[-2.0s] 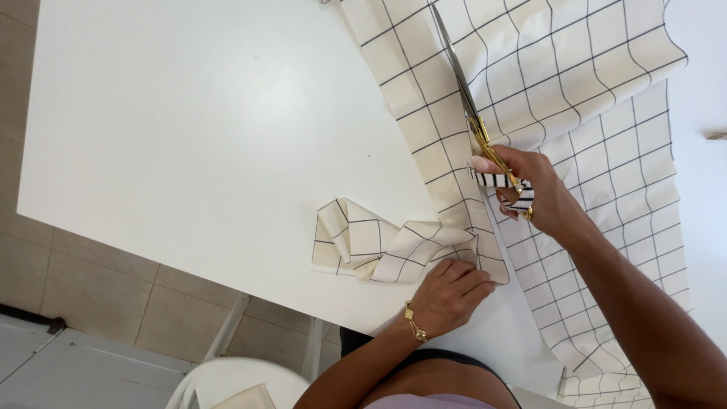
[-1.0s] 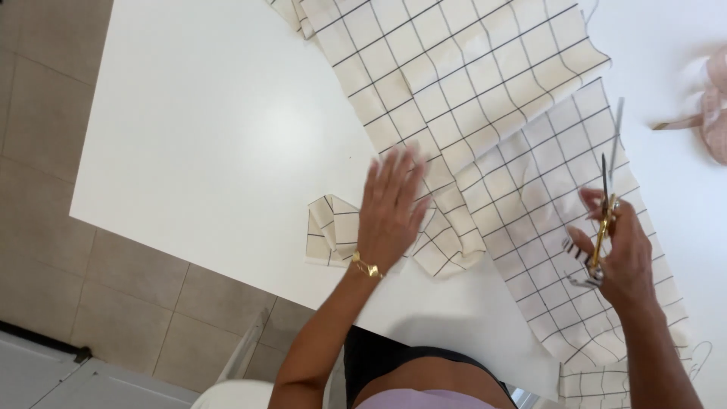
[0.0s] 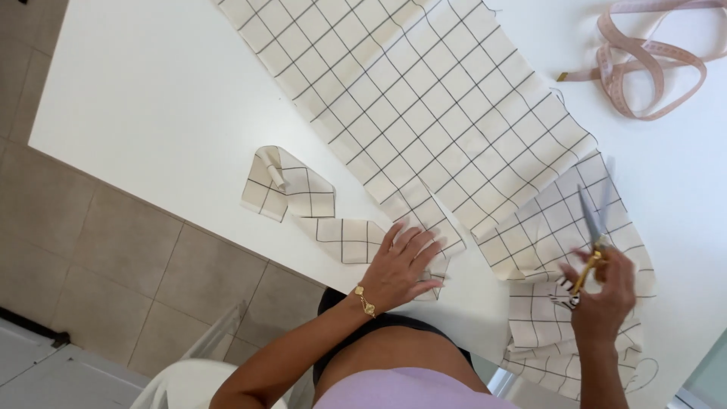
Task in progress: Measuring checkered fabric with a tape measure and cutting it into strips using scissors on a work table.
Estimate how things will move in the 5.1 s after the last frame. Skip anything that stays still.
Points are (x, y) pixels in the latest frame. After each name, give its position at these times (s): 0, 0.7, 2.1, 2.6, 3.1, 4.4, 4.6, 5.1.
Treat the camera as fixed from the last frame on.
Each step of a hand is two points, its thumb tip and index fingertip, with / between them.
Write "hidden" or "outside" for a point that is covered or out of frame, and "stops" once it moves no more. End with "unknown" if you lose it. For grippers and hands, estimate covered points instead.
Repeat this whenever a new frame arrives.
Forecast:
gold-handled scissors: (598, 250) (466, 229) (447, 204) (437, 190) (432, 185) (416, 167) (414, 165) (403, 149)
large checkered fabric piece: (454, 131) (446, 122) (443, 122) (441, 119) stops
checkered fabric strip: (341, 236) (332, 229) stops
left hand: (447, 276)/(440, 239) (404, 228)/(419, 215) (416, 231)/(424, 215) (415, 231)/(423, 217) (414, 232)/(422, 218) stops
right hand: (563, 266)/(590, 250) (486, 257)/(475, 264) (453, 234)/(453, 230) (442, 221)/(443, 214) (438, 217)/(438, 212) (416, 196)/(421, 200) (414, 194)/(418, 196) (404, 176)/(409, 179)

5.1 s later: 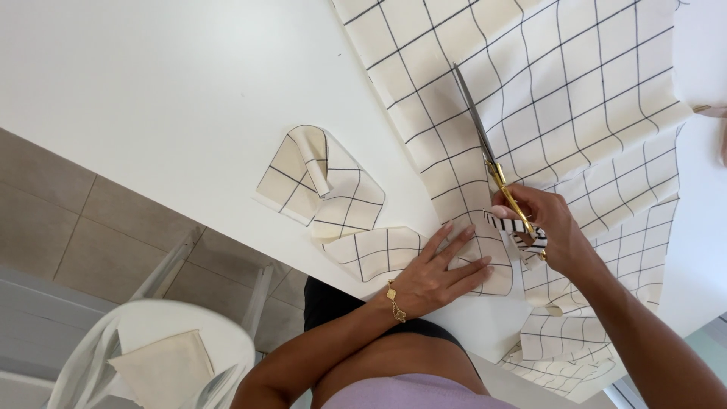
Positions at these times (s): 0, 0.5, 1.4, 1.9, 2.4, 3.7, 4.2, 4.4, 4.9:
gold-handled scissors: (494, 169) (495, 165) (492, 144) (491, 145) (492, 147) (480, 128) (470, 103) (471, 102) (475, 107)
large checkered fabric piece: (562, 136) (561, 134) (562, 134) (558, 133) (557, 117) (549, 100) stops
checkered fabric strip: (369, 249) (371, 249) (372, 248) (371, 250) (433, 261) (430, 253) stops
left hand: (479, 276)/(495, 267) (478, 275)/(495, 267) (479, 279)/(498, 272) (481, 290)/(497, 271) (454, 224)/(473, 185) (450, 225)/(470, 190) (449, 227)/(469, 192) (448, 227)/(468, 193) (447, 233)/(468, 193)
right hand: (490, 208)/(491, 210) (493, 212)/(489, 209) (485, 194)/(480, 180) (487, 195)/(487, 188) (489, 199)/(489, 195) (476, 180)/(477, 181) (462, 146)/(463, 147) (465, 154)/(463, 153) (473, 164)/(478, 161)

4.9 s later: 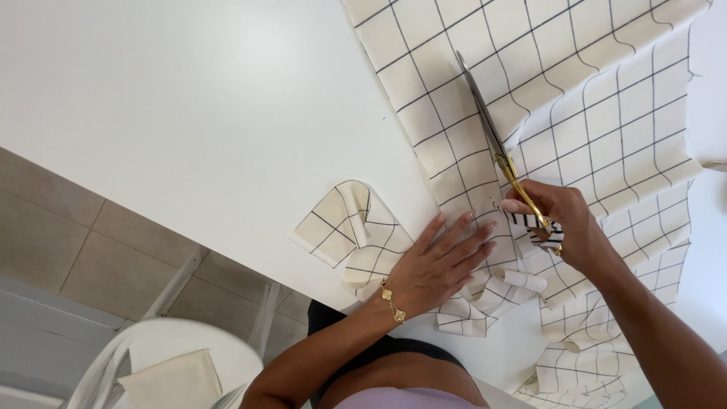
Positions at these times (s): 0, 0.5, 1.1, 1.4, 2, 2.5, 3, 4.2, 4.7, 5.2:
gold-handled scissors: (503, 162) (497, 142) (495, 138) (495, 136) (488, 110) (486, 109) (625, 205) (513, 251) (480, 192) (471, 171)
large checkered fabric piece: (575, 157) (577, 152) (575, 149) (575, 145) (574, 130) (574, 128) (564, 121) (543, 125) (519, 83) (516, 82)
checkered fabric strip: (462, 300) (464, 298) (463, 299) (463, 301) (465, 299) (464, 300) (443, 313) (433, 294) (426, 277) (427, 258)
left hand: (473, 275)/(496, 241) (474, 273)/(497, 244) (475, 274)/(498, 245) (471, 275)/(495, 244) (472, 275)/(495, 246) (471, 276)/(495, 246) (470, 230)/(488, 191) (431, 188)/(426, 177) (438, 196)/(431, 191) (437, 191)/(432, 187)
right hand: (502, 216)/(505, 211) (496, 194)/(491, 180) (494, 183)/(492, 177) (494, 183)/(499, 189) (488, 157)/(498, 168) (486, 161)/(487, 160) (605, 230)/(605, 220) (519, 297)/(505, 288) (483, 227)/(476, 231) (474, 212)/(470, 200)

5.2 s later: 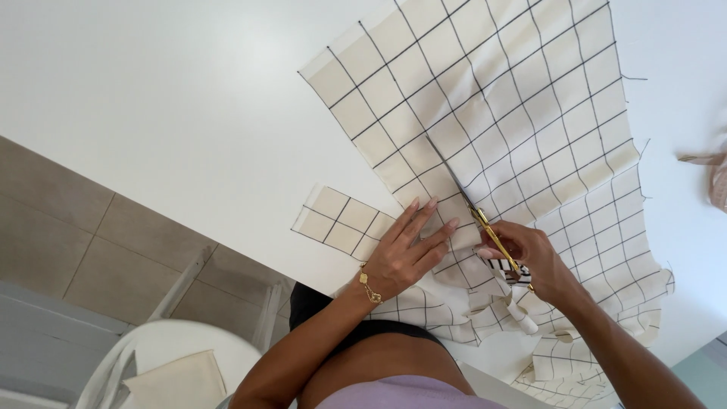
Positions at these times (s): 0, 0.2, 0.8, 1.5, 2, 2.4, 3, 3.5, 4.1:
gold-handled scissors: (478, 216) (478, 214) (481, 214) (473, 196) (472, 195) (464, 181) (459, 168) (456, 166) (451, 148)
large checkered fabric piece: (517, 165) (514, 165) (506, 164) (506, 161) (505, 158) (508, 156) (508, 154) (508, 152) (514, 146)
right hand: (481, 253)/(477, 240) (481, 254)/(476, 239) (485, 256)/(482, 241) (473, 235)/(472, 226) (474, 235)/(473, 229) (465, 218)/(465, 214) (459, 205)/(459, 203) (456, 202)/(457, 202) (451, 191)/(451, 186)

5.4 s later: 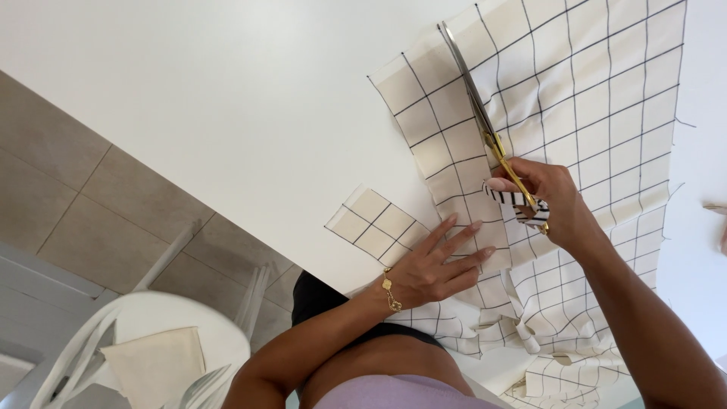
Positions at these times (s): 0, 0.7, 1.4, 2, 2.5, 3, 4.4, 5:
gold-handled scissors: (492, 142) (488, 122) (485, 117) (483, 102) (483, 99) (485, 110) (564, 408) (542, 332)
large checkered fabric piece: (574, 170) (585, 169) (585, 168) (589, 165) (590, 164) (592, 169) (619, 243) (610, 95)
checkered fabric strip: (474, 303) (473, 303) (473, 302) (474, 301) (473, 301) (473, 304) outside outside
left hand: (478, 267)/(478, 270) (481, 271)/(471, 275) (481, 269)/(470, 273) (481, 271)/(472, 273) (482, 270)/(471, 273) (474, 266)/(476, 260) (494, 171)/(542, 124) outside
right hand: (492, 191)/(486, 184) (483, 163)/(491, 176) (482, 162)/(486, 168) (488, 158)/(482, 150) (479, 151)/(483, 154) (497, 176)/(497, 168) (544, 386)/(548, 401) (513, 326)/(539, 334)

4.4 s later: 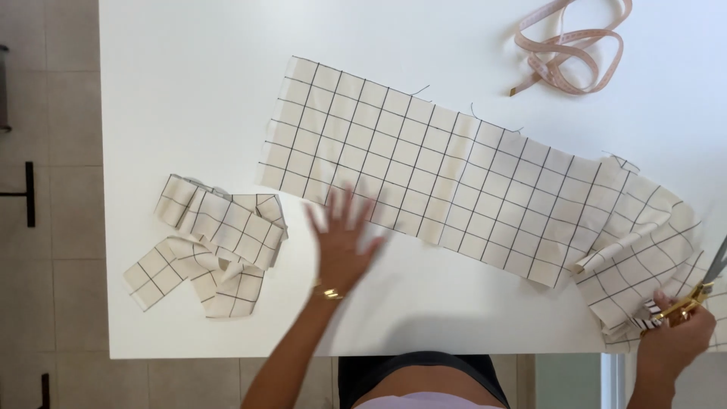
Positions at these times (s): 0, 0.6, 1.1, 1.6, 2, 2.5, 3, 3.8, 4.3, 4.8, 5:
gold-handled scissors: (699, 294) (569, 263) (613, 266) (625, 271) (668, 291) (720, 354) (648, 349) (633, 338) (638, 342) stops
large checkered fabric piece: (477, 191) (408, 130) (427, 138) (441, 176) (503, 208) (534, 241) (548, 253) (554, 256) (557, 258) stops
left hand: (376, 235)/(364, 200) (265, 83)/(271, 62) (376, 146)/(397, 124) (429, 139)/(412, 106) (477, 235)/(439, 221) (598, 329)/(588, 337) (614, 330)/(622, 343) (599, 328)/(600, 333) (606, 328)/(605, 333) (609, 328)/(621, 348) (608, 330)/(621, 351)
right hand: (658, 294)/(680, 302) (544, 281)/(570, 266) (588, 280)/(619, 256) (613, 286)/(624, 253) (666, 327)/(660, 299) outside (673, 378)/(668, 381) (650, 367)/(647, 365) (655, 372)/(659, 372) stops

